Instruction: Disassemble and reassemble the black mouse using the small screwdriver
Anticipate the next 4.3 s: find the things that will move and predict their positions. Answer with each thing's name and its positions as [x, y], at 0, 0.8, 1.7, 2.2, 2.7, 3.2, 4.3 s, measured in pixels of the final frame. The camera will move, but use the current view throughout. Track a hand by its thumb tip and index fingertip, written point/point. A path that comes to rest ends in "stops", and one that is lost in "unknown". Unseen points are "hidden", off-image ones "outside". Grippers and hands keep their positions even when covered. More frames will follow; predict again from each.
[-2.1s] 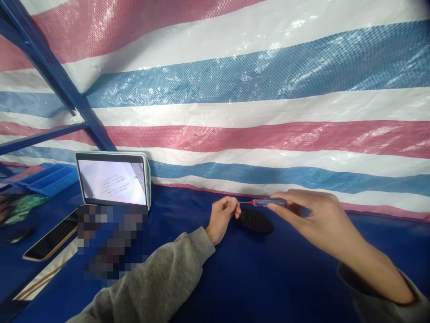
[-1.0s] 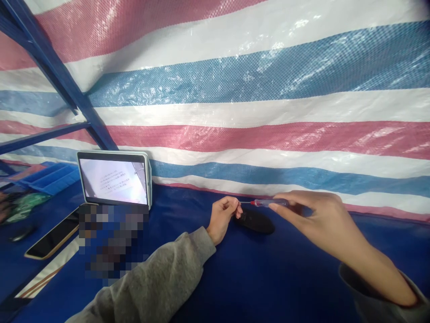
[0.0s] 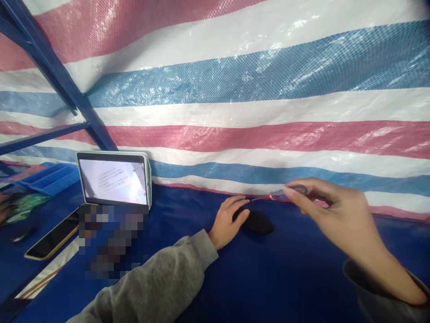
small red and blue screwdriver: [279, 194] [282, 202] [280, 206] stops
left hand: [248, 211]/[253, 202] [258, 235]/[259, 213] stops
right hand: [287, 191]/[288, 192] [275, 195]/[282, 202] [275, 198]/[276, 201] [282, 201]/[274, 201] [276, 200]/[277, 205] [272, 199]/[276, 201] [273, 198]/[276, 196]

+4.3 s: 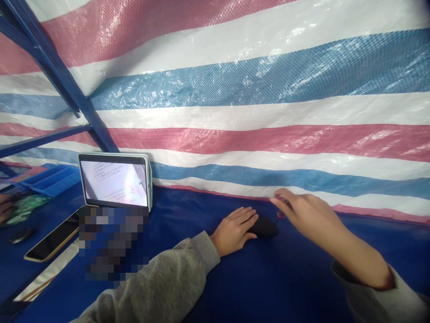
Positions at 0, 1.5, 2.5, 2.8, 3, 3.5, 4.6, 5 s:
right hand: [274, 200]/[276, 198] [275, 200]/[276, 202] [272, 202]/[276, 204] [281, 206]/[275, 204] [282, 205]/[275, 205] [271, 204]/[275, 204] [278, 204]/[272, 201] [278, 204]/[271, 201]

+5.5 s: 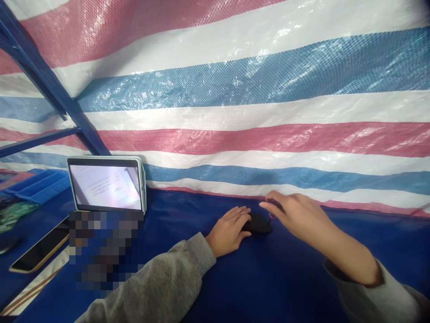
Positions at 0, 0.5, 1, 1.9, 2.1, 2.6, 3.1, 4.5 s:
right hand: [263, 203]/[268, 202] [274, 202]/[266, 202] [265, 206]/[265, 203] [273, 205]/[264, 202] [271, 203]/[265, 202] [264, 204]/[264, 199] [270, 203]/[266, 201] [266, 201]/[270, 203]

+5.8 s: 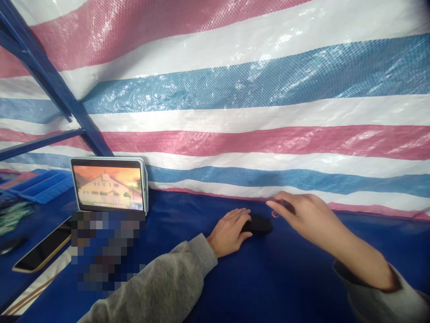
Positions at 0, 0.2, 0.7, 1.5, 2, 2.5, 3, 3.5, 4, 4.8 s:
small red and blue screwdriver: [277, 211] [275, 227] [260, 261] stops
left hand: [252, 235]/[254, 222] [249, 237]/[255, 220] [248, 223]/[248, 212] [244, 219]/[248, 217] [241, 219]/[245, 223] [240, 219]/[244, 223] [240, 220]/[245, 219] [240, 220]/[242, 222] [239, 218]/[245, 219] [252, 231]/[252, 217]
right hand: [270, 202]/[274, 204] [278, 221]/[275, 226] [272, 260]/[264, 263] [258, 232]/[256, 215] [258, 232]/[256, 215] [258, 231]/[256, 215] [258, 232]/[256, 215] [258, 232]/[256, 215] [258, 231]/[256, 215] [263, 235]/[257, 213]

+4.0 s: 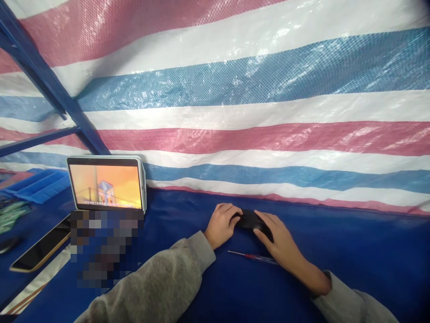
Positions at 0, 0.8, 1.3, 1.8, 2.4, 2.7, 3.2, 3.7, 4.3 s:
small red and blue screwdriver: [255, 257] [255, 257] [255, 257] [260, 258] [260, 249] [282, 211] [269, 199] [270, 207] [272, 210]
left hand: [237, 216]/[243, 217] [250, 228]/[250, 215] [254, 236]/[257, 214] [255, 235]/[254, 211] [252, 227]/[251, 207] [252, 226]/[253, 210] [252, 228]/[253, 212] [251, 228]/[255, 212] [253, 232]/[255, 218]
right hand: [256, 228]/[255, 212] [262, 231]/[255, 210] [262, 217]/[259, 222] [277, 254]/[274, 255] [278, 253]/[272, 252] [279, 207]/[279, 210] [271, 195]/[273, 204] [267, 196]/[266, 197] [276, 201]/[261, 194]

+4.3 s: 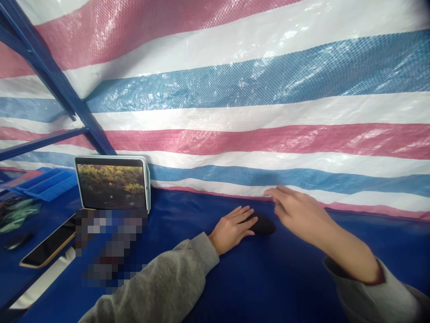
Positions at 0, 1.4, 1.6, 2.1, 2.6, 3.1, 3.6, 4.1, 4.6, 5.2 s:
right hand: [281, 203]/[265, 196] [281, 204]/[264, 199] [279, 207]/[259, 199] [280, 202]/[265, 193] [276, 200]/[263, 197] [280, 204]/[265, 200] [274, 201]/[264, 201] [277, 202]/[269, 203] stops

